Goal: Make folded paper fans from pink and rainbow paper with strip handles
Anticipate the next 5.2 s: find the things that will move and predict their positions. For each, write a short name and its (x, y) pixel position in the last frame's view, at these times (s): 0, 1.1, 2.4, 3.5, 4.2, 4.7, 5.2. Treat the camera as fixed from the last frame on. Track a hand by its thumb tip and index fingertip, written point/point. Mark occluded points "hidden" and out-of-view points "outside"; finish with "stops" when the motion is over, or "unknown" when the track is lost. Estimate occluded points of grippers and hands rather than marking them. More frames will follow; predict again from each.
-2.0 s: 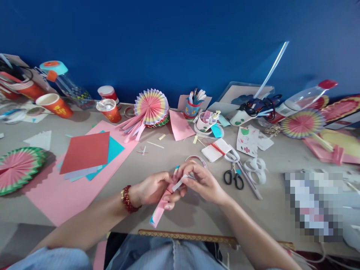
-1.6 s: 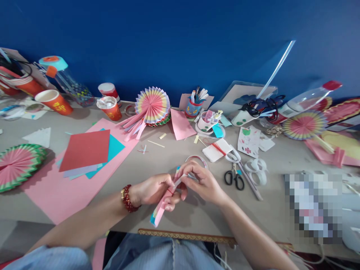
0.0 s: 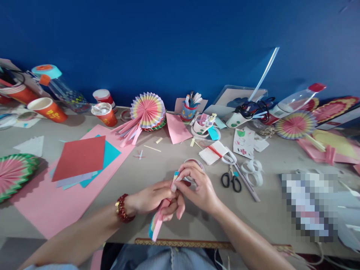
pink and rainbow pleated paper fan with blue edge: (165, 204) (168, 193) (169, 191) (170, 193) stops
short strip of white tape: (174, 185) (181, 177) (174, 180) hidden hidden hidden hidden
left hand: (177, 196)/(181, 211) (181, 183)/(183, 190) (177, 183)/(176, 193) (179, 187)/(175, 195) (180, 186)/(176, 196) (180, 186)/(176, 197) (180, 186)/(174, 198)
right hand: (178, 181)/(181, 180) (187, 170)/(185, 164) (181, 181)/(176, 181) (179, 184)/(175, 183) (182, 183)/(174, 182) (181, 181)/(174, 182) (181, 179)/(174, 181)

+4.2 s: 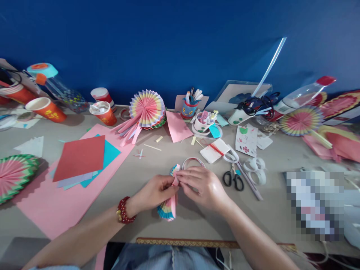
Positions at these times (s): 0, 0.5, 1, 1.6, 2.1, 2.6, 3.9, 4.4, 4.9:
pink and rainbow pleated paper fan with blue edge: (171, 193) (171, 194) (171, 194) (172, 191) (173, 188) (174, 189) (169, 172) (172, 174) (174, 175)
left hand: (181, 186)/(176, 195) (181, 186)/(176, 197) (181, 186)/(175, 198) (177, 186)/(170, 193) (174, 187)/(172, 191) (176, 184)/(170, 193) (168, 165)/(177, 170) (171, 169)/(178, 170) (170, 169)/(176, 173)
right hand: (183, 182)/(175, 182) (182, 181)/(175, 181) (182, 179)/(175, 180) (184, 180)/(181, 181) (182, 181)/(178, 183) (184, 180)/(182, 184) (181, 198)/(178, 185) (187, 190)/(183, 184) (200, 178)/(196, 180)

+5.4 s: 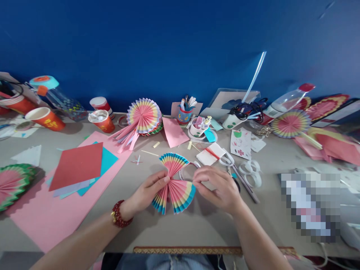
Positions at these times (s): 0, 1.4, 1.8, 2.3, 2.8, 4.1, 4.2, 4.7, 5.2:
pink and rainbow pleated paper fan with blue edge: (172, 182) (170, 177) (170, 176) (169, 174) (169, 173) (172, 178) (171, 179) (174, 181) (176, 187)
left hand: (168, 178)/(170, 182) (164, 173)/(168, 174) (164, 172)/(167, 169) (162, 170)/(167, 168) (162, 169)/(168, 168) (168, 174)/(167, 183) (168, 174)/(166, 183) (172, 178)/(173, 185) (176, 182)/(174, 191)
right hand: (198, 182)/(196, 184) (197, 181)/(193, 184) (193, 182)/(190, 182) (188, 187)/(187, 182) (190, 182)/(186, 181) (195, 181)/(190, 178) (192, 182)/(187, 178) (190, 178)/(188, 179) (185, 181)/(182, 185)

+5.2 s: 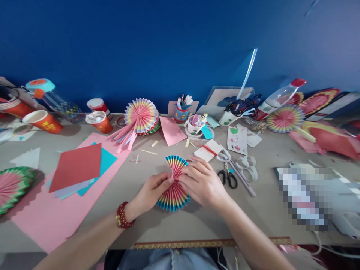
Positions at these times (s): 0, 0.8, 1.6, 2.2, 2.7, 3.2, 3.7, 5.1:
pink and rainbow pleated paper fan with blue edge: (174, 183) (169, 176) (173, 179) (160, 172) (158, 170) (158, 170) (158, 174) (161, 180)
roll of white double-sided tape: (188, 167) (188, 167) (188, 167) (188, 167) (189, 171) (178, 181) (178, 180) (173, 184)
left hand: (174, 179)/(172, 187) (166, 171)/(167, 180) (169, 177)/(175, 175) (162, 167)/(165, 172) (162, 165)/(166, 171) (160, 169)/(168, 174) (162, 175)/(164, 178) (167, 182)/(168, 184)
right hand: (182, 177)/(180, 181) (187, 176)/(186, 175) (189, 178)/(190, 161) (169, 195)/(164, 194) (195, 181)/(193, 176) (192, 185)/(189, 185) (192, 183)/(187, 181) (178, 175)/(174, 163)

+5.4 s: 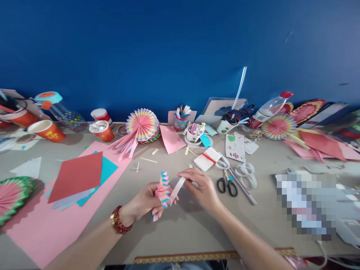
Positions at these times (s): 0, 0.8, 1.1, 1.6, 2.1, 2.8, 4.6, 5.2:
pink and rainbow pleated paper fan with blue edge: (163, 194) (169, 198) (171, 204) (173, 203) (171, 204) (171, 205) (168, 187) (168, 207)
roll of white double-sided tape: (177, 191) (174, 176) (172, 175) (170, 174) (169, 172) (171, 174) (170, 170) (176, 172)
short strip of white tape: hidden hidden hidden hidden hidden hidden (195, 152) (186, 151)
left hand: (173, 198)/(174, 199) (171, 192)/(175, 182) (170, 193)/(179, 186) (169, 192)/(177, 186) (168, 190)/(175, 186) (168, 190)/(175, 186) (163, 186)/(170, 168) (178, 207)/(183, 212)
right hand: (184, 178)/(177, 176) (175, 189)/(174, 192) (181, 185)/(184, 178) (185, 182)/(187, 184) (185, 182)/(185, 184) (185, 183)/(187, 176) (174, 213)/(189, 165) (181, 194)/(188, 165)

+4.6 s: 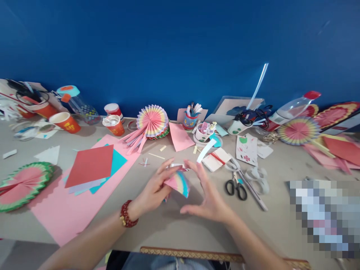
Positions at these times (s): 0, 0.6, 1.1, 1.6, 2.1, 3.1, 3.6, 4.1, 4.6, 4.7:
pink and rainbow pleated paper fan with blue edge: (176, 184) (176, 203) (157, 171) (167, 185) (170, 201) (171, 202) (172, 201) (174, 200) (173, 198) (174, 196)
short strip of white tape: (206, 151) (197, 149) (186, 151) (190, 174) (180, 192) (180, 188) (181, 189) (182, 191) (185, 184) (185, 184)
left hand: (171, 182)/(178, 165) (186, 204)/(190, 210) (162, 162)/(168, 171) (172, 172)/(182, 177) (181, 185)/(176, 205) (181, 195)/(189, 197) (182, 195)/(187, 199) (183, 198)/(179, 206) (184, 186)/(183, 200) (184, 186)/(183, 199)
right hand: (182, 210)/(200, 163) (190, 192)/(199, 163) (183, 188)/(186, 160) (201, 180)/(203, 179) (186, 186)/(191, 186) (185, 182)/(190, 183) (186, 181)/(190, 185) (186, 184)/(188, 166) (190, 181)/(190, 170) (191, 180)/(190, 171)

